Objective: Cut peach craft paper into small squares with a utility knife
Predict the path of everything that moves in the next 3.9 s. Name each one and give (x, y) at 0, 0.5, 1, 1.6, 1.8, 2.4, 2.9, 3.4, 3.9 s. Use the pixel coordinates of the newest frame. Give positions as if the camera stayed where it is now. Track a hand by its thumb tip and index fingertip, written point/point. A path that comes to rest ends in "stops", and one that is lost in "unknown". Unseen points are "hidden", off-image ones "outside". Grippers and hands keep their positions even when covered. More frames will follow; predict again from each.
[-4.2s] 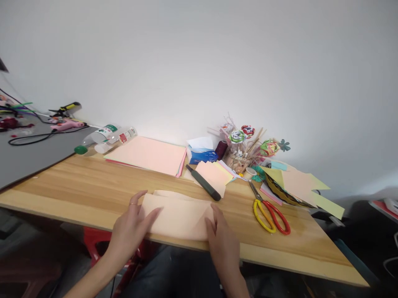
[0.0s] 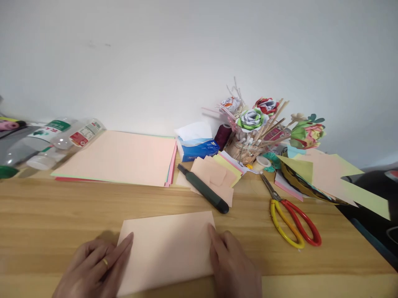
peach craft paper sheet: (166, 252) (168, 244) (172, 241) (171, 244) (174, 244) (168, 251) (170, 256) (166, 259) (190, 276)
left hand: (119, 261)/(130, 240) (131, 243)/(136, 227) (136, 246)/(159, 234) (133, 245)/(159, 236) (155, 257)/(173, 237) outside/(123, 287) outside/(114, 293) outside/(107, 290) outside
right hand: (220, 244)/(209, 225) (217, 241)/(209, 224) (138, 287)/(162, 240) outside/(214, 250) (205, 283)/(215, 249) (208, 279)/(216, 248) outside/(122, 296) outside/(207, 285) outside

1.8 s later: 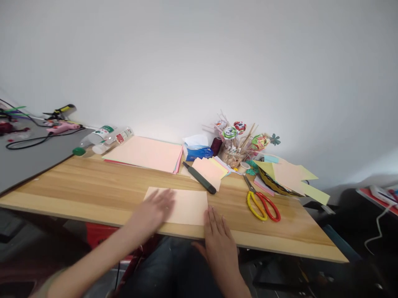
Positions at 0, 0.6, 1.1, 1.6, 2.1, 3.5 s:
peach craft paper sheet: (178, 206) (175, 206) (177, 206) (174, 206) (189, 210) (169, 204)
left hand: (166, 211)/(178, 203) (143, 235)/(150, 215) (140, 237)/(146, 214) (133, 231)/(142, 213) (183, 249)/(191, 229) (155, 208)/(160, 204)
right hand: (196, 235)/(205, 212) (199, 233)/(205, 211) (127, 263)/(148, 221) (198, 243)/(198, 225) (202, 253)/(191, 244) (188, 206)/(178, 202)

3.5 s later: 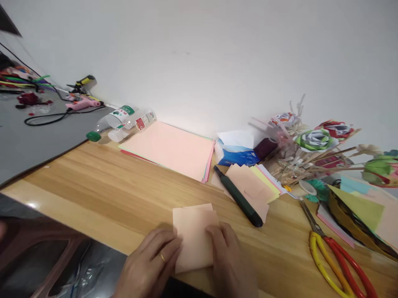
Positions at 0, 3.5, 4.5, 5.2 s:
left hand: (175, 248)/(183, 239) (172, 247)/(176, 234) (155, 230)/(173, 221) (160, 292)/(185, 269)

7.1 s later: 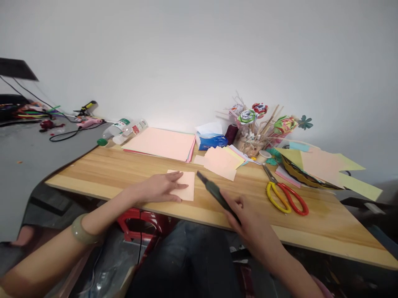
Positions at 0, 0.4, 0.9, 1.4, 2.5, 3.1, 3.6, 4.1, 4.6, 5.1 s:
dark green utility knife: (217, 195) (210, 226) (210, 222) (210, 221) (210, 215) (208, 207) (206, 201) (205, 196) (204, 192) (204, 186)
left hand: (179, 200)/(187, 185) (180, 198)/(186, 186) (187, 191)/(191, 185) (191, 193)/(200, 180) (191, 193)/(197, 177) (191, 192)/(193, 174) (191, 192)/(193, 174) unknown
right hand: (228, 210)/(221, 191) (227, 247)/(216, 226) (226, 243)/(216, 223) (225, 243)/(217, 220) (221, 236)/(214, 214) (216, 227)/(211, 206) (214, 219)/(209, 200) (210, 211)/(208, 193) (209, 206)/(208, 189) (209, 199)/(209, 185)

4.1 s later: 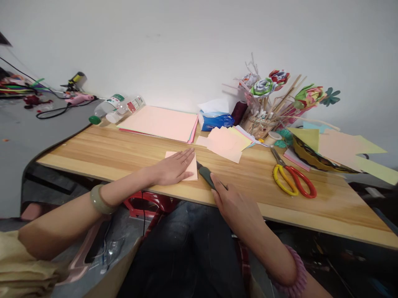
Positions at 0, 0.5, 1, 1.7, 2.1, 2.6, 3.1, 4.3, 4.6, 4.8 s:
peach craft paper sheet: (182, 166) (182, 166) (182, 166) (183, 166) (183, 166) (180, 164) (183, 168) (183, 158) stops
dark green utility knife: (209, 178) (208, 174) (207, 168) (223, 170) (225, 170) (221, 175) (224, 173) (208, 194) stops
right hand: (214, 193)/(212, 175) (213, 188)/(211, 171) (213, 181)/(213, 166) (229, 181)/(228, 166) (231, 183)/(229, 167) (227, 187)/(224, 170) (231, 185)/(227, 169) (222, 212)/(213, 193) stops

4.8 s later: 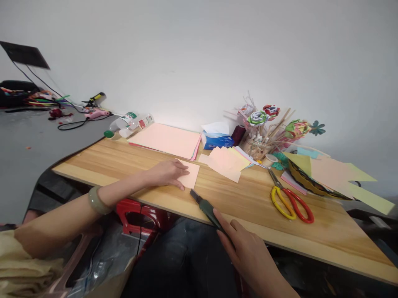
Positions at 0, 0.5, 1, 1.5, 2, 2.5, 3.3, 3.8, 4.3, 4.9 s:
dark green utility knife: (209, 211) (212, 210) (210, 208) (211, 206) (211, 200) (210, 192) (209, 184) (209, 183) (212, 186) (212, 190)
left hand: (184, 191)/(190, 175) (193, 175)/(201, 167) (194, 180)/(201, 169) unknown
right hand: (221, 232)/(215, 211) (222, 229)/(216, 209) (220, 225)/(214, 205) (221, 225)/(216, 205) (220, 217)/(215, 198) (218, 207)/(214, 191) (215, 196)/(213, 182) (214, 196)/(212, 183) (217, 200)/(214, 185) (217, 202)/(213, 188)

